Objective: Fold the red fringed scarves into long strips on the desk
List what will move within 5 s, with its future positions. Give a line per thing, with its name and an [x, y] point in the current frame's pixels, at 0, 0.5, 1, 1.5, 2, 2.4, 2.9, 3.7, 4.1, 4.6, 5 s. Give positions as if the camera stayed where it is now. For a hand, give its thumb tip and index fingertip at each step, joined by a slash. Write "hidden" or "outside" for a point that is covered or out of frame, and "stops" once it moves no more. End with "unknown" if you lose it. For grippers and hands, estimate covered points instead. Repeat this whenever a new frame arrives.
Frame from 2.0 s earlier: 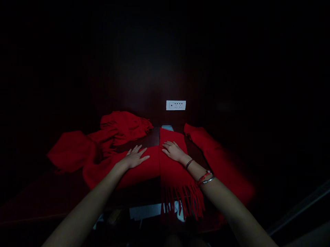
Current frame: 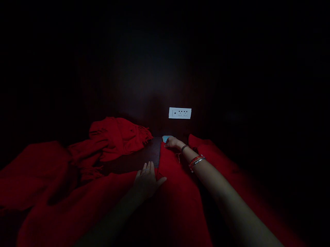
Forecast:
red fringed scarf: [144, 196] [146, 194] [148, 194] [153, 197] [150, 198] [153, 197] [152, 199] [151, 199] [148, 194] stops
left hand: [165, 177]/[152, 164] [165, 178]/[153, 164] [165, 177]/[153, 161] [170, 179]/[166, 166] [171, 179]/[164, 164] [171, 179]/[164, 165] [167, 176]/[159, 163] [162, 176]/[163, 167] [165, 173]/[163, 164] stops

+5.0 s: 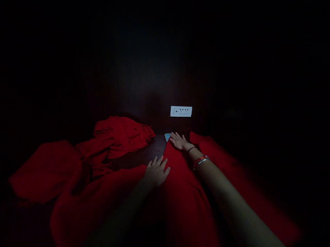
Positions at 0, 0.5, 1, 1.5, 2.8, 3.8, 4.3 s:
red fringed scarf: [155, 189] [157, 189] [131, 193] [158, 181] [179, 189] [184, 185] [187, 180]
left hand: [169, 168]/[167, 160] [170, 167]/[167, 158] [69, 167]/[47, 162] [152, 135]/[152, 120] [163, 163]/[167, 162] [158, 166]/[166, 161] [166, 166]/[168, 159]
right hand: [170, 139]/[170, 135] [180, 159]/[180, 151] [145, 173]/[145, 161] [160, 135]/[154, 134] [192, 178]/[184, 167] [177, 170]/[177, 167] [189, 161]/[190, 162]

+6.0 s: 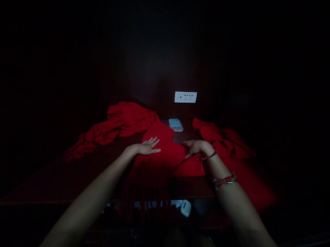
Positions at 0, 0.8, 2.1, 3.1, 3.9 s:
red fringed scarf: [168, 158] [188, 149] [178, 158] [171, 154] [170, 152]
left hand: [161, 151]/[159, 140] [163, 157]/[161, 140] [153, 150]/[155, 144] [152, 142]/[147, 135] [155, 138]/[153, 139]

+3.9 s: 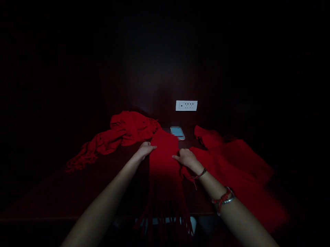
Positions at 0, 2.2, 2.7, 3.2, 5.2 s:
red fringed scarf: [173, 161] [245, 157] [213, 174] [162, 184] [141, 142]
red fringed scarf: [258, 202] [258, 202] [244, 136] [199, 148] hidden
left hand: [157, 147]/[155, 148] [203, 156]/[201, 156] [188, 136]/[183, 130] [170, 143]/[166, 147] [151, 167]/[154, 163]
right hand: [173, 156]/[179, 156] [260, 138]/[259, 130] [240, 110]/[245, 101] [195, 118]/[198, 111] unknown

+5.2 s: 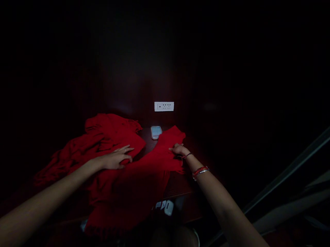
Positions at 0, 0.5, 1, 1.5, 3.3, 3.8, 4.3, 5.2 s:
red fringed scarf: [116, 148] [115, 154] [115, 154] [115, 154] [111, 167] [123, 164] [124, 157] [110, 169]
red fringed scarf: hidden [158, 171] [183, 170] [195, 166] [203, 166] stops
left hand: [130, 167]/[133, 163] [124, 167]/[128, 173] [180, 156]/[181, 145] [193, 155]/[184, 141] [69, 160]/[68, 150] [60, 145]/[62, 138] [85, 135]/[81, 134] [141, 169]/[144, 160]

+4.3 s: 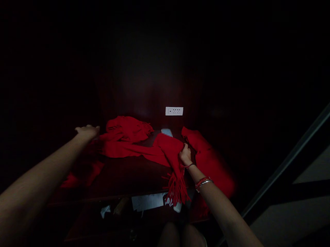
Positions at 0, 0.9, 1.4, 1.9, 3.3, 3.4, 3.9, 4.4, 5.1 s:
red fringed scarf: [144, 151] [136, 158] [136, 161] [136, 164] [141, 162] [141, 162] [142, 161] [144, 160] [146, 162]
left hand: [112, 132]/[108, 131] [156, 163]/[158, 156] [158, 165]/[154, 156] [158, 169]/[151, 157] [165, 156]/[164, 148] [165, 155]/[164, 148] [173, 165]/[175, 161] [177, 147]/[175, 147] [169, 143]/[168, 144]
right hand: [183, 152]/[185, 144] [172, 157]/[172, 157] [160, 163]/[163, 157] [162, 155]/[163, 149] [182, 182]/[179, 165] [183, 181]/[179, 167] [182, 174]/[182, 155] [184, 175]/[186, 155] [184, 172]/[184, 156]

